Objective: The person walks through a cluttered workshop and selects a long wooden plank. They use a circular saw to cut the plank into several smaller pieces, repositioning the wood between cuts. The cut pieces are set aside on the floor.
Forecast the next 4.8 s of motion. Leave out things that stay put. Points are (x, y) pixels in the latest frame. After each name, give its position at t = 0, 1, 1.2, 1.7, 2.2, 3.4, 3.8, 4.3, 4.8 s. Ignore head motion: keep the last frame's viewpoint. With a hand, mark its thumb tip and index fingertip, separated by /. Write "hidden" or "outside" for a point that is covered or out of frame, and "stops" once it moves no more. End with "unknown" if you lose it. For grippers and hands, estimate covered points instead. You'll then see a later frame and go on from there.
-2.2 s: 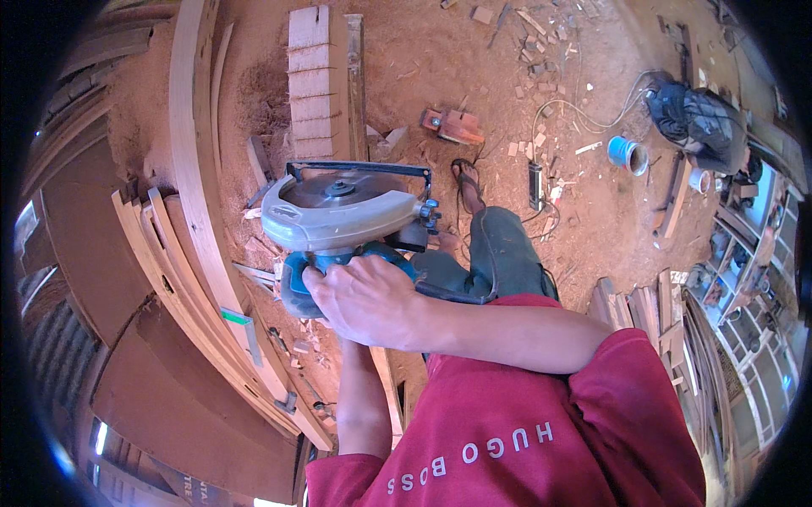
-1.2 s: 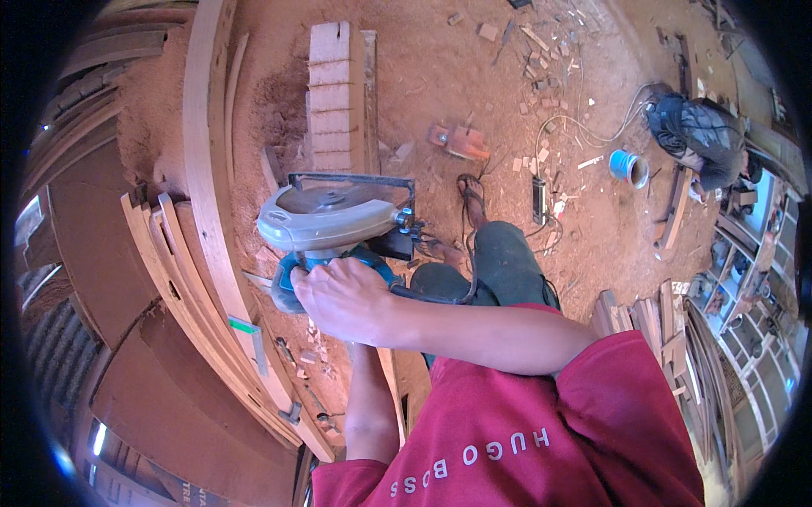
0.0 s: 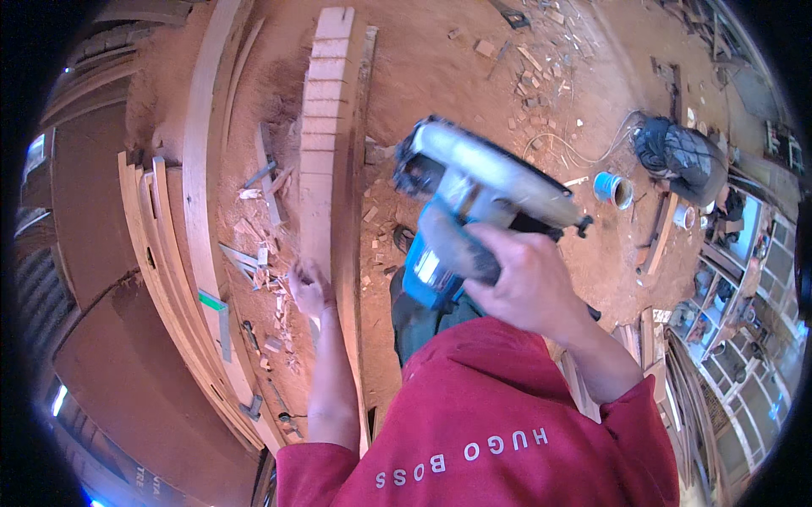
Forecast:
blue and silver circular saw: (476, 203) (610, 348) (595, 352) (575, 359) (576, 341) (560, 324) (567, 320) (579, 265) (563, 151)
curved wooden plank with saw notches: (324, 234) (308, 260) (319, 251) (330, 285) (334, 311) (332, 327) (338, 324) (325, 304) (323, 224)
left hand: (314, 261)/(299, 263) (304, 255)/(282, 230) (329, 265)/(291, 240) (347, 318)/(312, 303) (350, 364)/(312, 355) (352, 355)/(308, 336) (355, 390)/(317, 378) (321, 289)/(294, 280) (329, 208)/(292, 211)
right hand: (467, 283)/(470, 233) (612, 374)/(624, 358) (598, 369)/(613, 354) (578, 372)/(589, 363) (580, 348)/(595, 339) (564, 330)/(582, 321) (572, 324)/(591, 317) (581, 272)/(600, 263) (558, 160)/(571, 148)

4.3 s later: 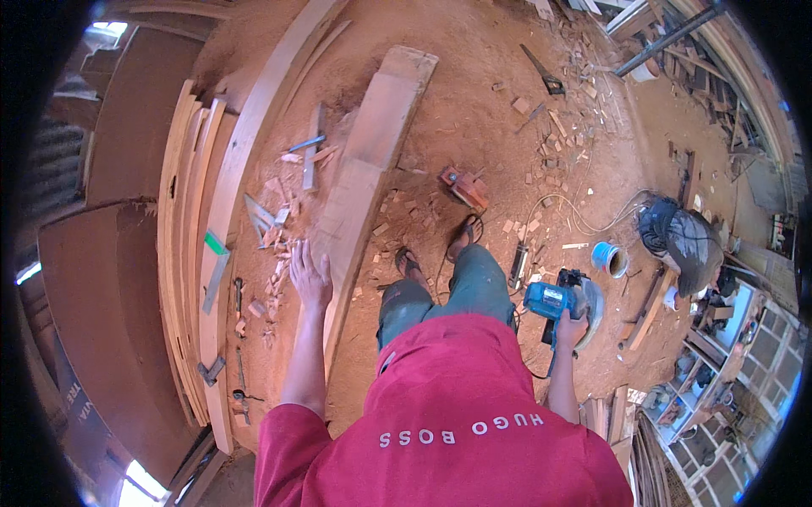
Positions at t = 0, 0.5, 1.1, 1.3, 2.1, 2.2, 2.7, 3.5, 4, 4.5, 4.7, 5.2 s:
blue and silver circular saw: (565, 303) (569, 202) (525, 146) (527, 155) (543, 205) (539, 206) (526, 207) (512, 202) (522, 198) (484, 116) (450, 87) (390, 107)
curved wooden plank with saw notches: (325, 273) (348, 201) (338, 231) (338, 240) (295, 297) (295, 297) (295, 297) (295, 297) (295, 297) (294, 305) (302, 313) (313, 299)
short wooden bar with metal crosspiece: (312, 144) (312, 144) (312, 144) (312, 144) (312, 144) (272, 156) (223, 180) stops
triangular metal speed square: (260, 217) (260, 217) (260, 217) (260, 217) (260, 217) (260, 217) (269, 214) (266, 208) (193, 219) (202, 228) stops
left hand: (325, 258)/(304, 242) (360, 185)/(327, 178) (364, 190)/(327, 184) (367, 188)/(333, 181) (289, 190)/(275, 186) (266, 195)/(251, 191) (283, 224)/(268, 236) (282, 221)/(248, 226) (208, 223)/(181, 236) (348, 299)/(308, 282) (354, 306)/(314, 281) (355, 300)/(318, 308)
right hand: (566, 308)/(585, 305) (562, 208)/(577, 201) (526, 151)/(532, 141) (530, 159)/(536, 147) (546, 203)/(561, 188) (540, 205)/(555, 189) (528, 214)/(543, 200) (511, 210)/(528, 195) (521, 204)/(541, 189) (502, 123)/(503, 110) (474, 97)/(469, 78) (430, 107)/(409, 99)

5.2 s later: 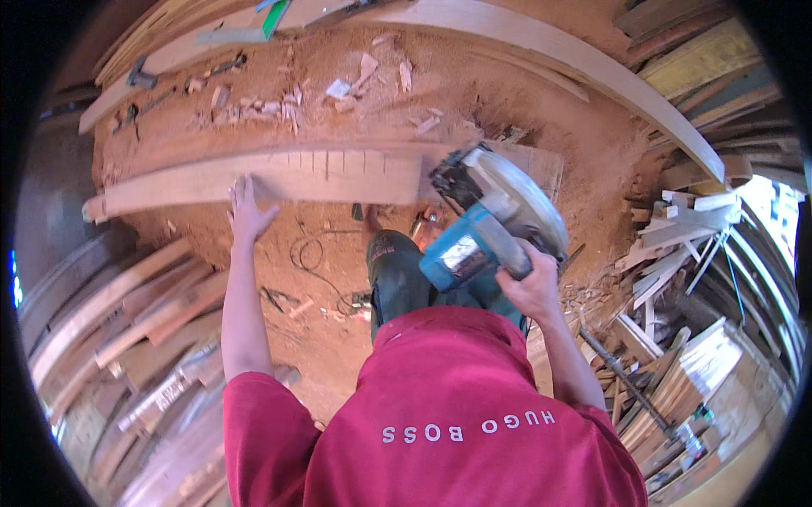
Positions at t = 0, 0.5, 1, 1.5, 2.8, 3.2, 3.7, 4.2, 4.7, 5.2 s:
blue and silver circular saw: (492, 222) (457, 242) (457, 245) (458, 244) (450, 244) (450, 244) (448, 244) (444, 242) (444, 239) (435, 235)
curved wooden plank with saw notches: (254, 177) (270, 178) (274, 179) (280, 176) (265, 174) (277, 175) stops
left hand: (275, 209)/(248, 175) (286, 195)/(249, 181) (282, 197)/(247, 186) (277, 199)/(245, 187) (288, 193)/(252, 180) (275, 197)/(243, 184) stops
right hand: (499, 271)/(505, 243) (460, 299)/(455, 270) (455, 301)/(451, 274) (455, 305)/(449, 277) (453, 301)/(450, 273) (440, 304)/(437, 278) (439, 305)/(433, 277) (437, 303)/(430, 275) (436, 300)/(432, 275) (429, 300)/(427, 273)

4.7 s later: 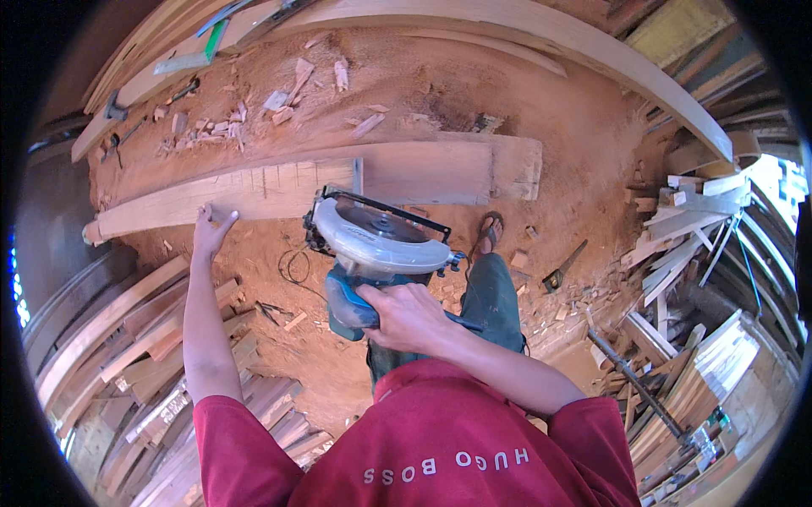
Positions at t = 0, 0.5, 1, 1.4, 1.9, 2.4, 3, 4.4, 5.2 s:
blue and silver circular saw: (377, 253) (365, 249) (353, 247) (345, 241) (337, 236) (328, 232) (314, 227) (282, 214) (262, 208)
right hand: (369, 325)/(364, 295) (360, 324)/(358, 294) (346, 318)/(342, 287) (336, 310)/(335, 284) (325, 310)/(326, 280) (317, 304)/(315, 275) (296, 297)/(303, 271) (266, 281)/(269, 255) (243, 271)/(248, 247)

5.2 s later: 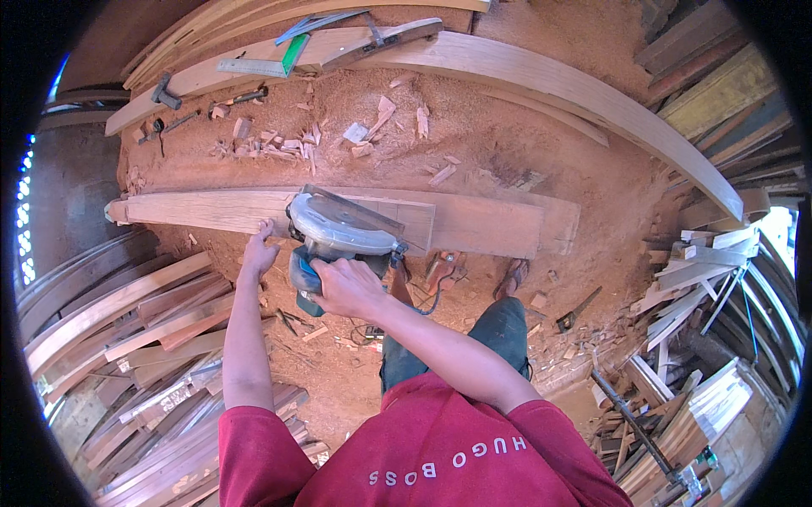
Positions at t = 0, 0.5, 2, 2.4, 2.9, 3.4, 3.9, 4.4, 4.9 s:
blue and silver circular saw: (340, 238) (327, 234) (296, 220) (294, 219) (292, 216) (287, 220) (329, 248) (484, 371) (457, 408)
curved wooden plank with saw notches: (266, 210) (264, 211) (245, 212) (246, 213) (246, 211) (245, 215) (243, 209) (247, 209) (279, 220)
left hand: (277, 248)/(271, 218) (270, 252)/(272, 220) (256, 231)/(255, 218) (257, 233)/(258, 221) (257, 232)/(258, 222) (258, 246)/(253, 220) (270, 252)/(256, 213) (263, 231)/(262, 183) (270, 242)/(300, 196)
right hand: (316, 294)/(322, 273) (305, 288)/(309, 265) (269, 270)/(279, 251) (267, 269)/(277, 250) (265, 269)/(275, 249) (268, 269)/(274, 247) (336, 302)/(340, 268) (469, 394)/(488, 377) (464, 414)/(465, 414)

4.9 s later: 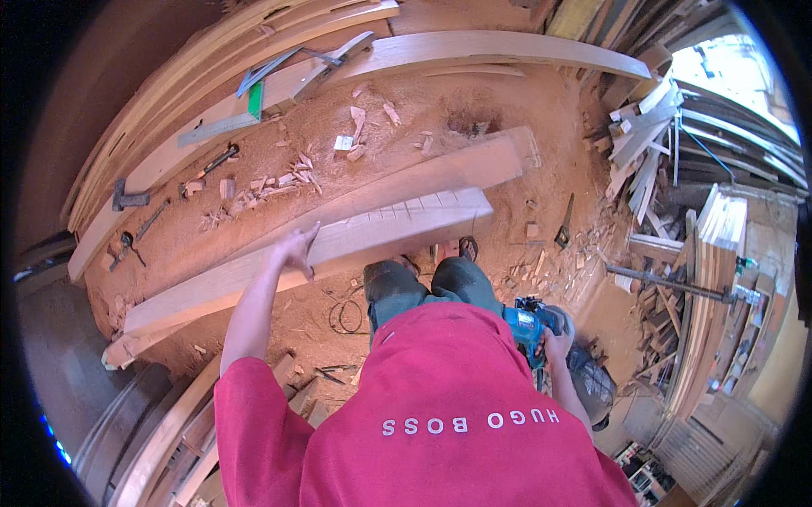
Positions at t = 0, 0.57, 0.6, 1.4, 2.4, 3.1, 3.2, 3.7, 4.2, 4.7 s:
blue and silver circular saw: (535, 327) (535, 332) (535, 329) (567, 299) (586, 225) (588, 227) (584, 226) (544, 235) (485, 268) (477, 257)
curved wooden plank with saw notches: (304, 251) (305, 258) (305, 252) (305, 222) (314, 220) (309, 251) (303, 257) (285, 270) (277, 271) (276, 282)
left hand: (304, 276)/(313, 223) (322, 271)/(320, 227) (321, 269)/(320, 225) (293, 249)/(302, 197) (453, 308)/(438, 312) (442, 246)/(438, 247) (431, 256)/(427, 256) (391, 282)/(390, 280) (300, 253)/(274, 257) (298, 259)/(267, 265)
right hand: (544, 328)/(545, 328) (544, 332)/(544, 335) (544, 332)/(544, 334) (573, 312)/(582, 300) (599, 246)/(595, 228) (607, 244)/(603, 231) (608, 245)/(602, 230) (580, 258)/(564, 239) (521, 292)/(499, 278) (508, 297)/(492, 284)

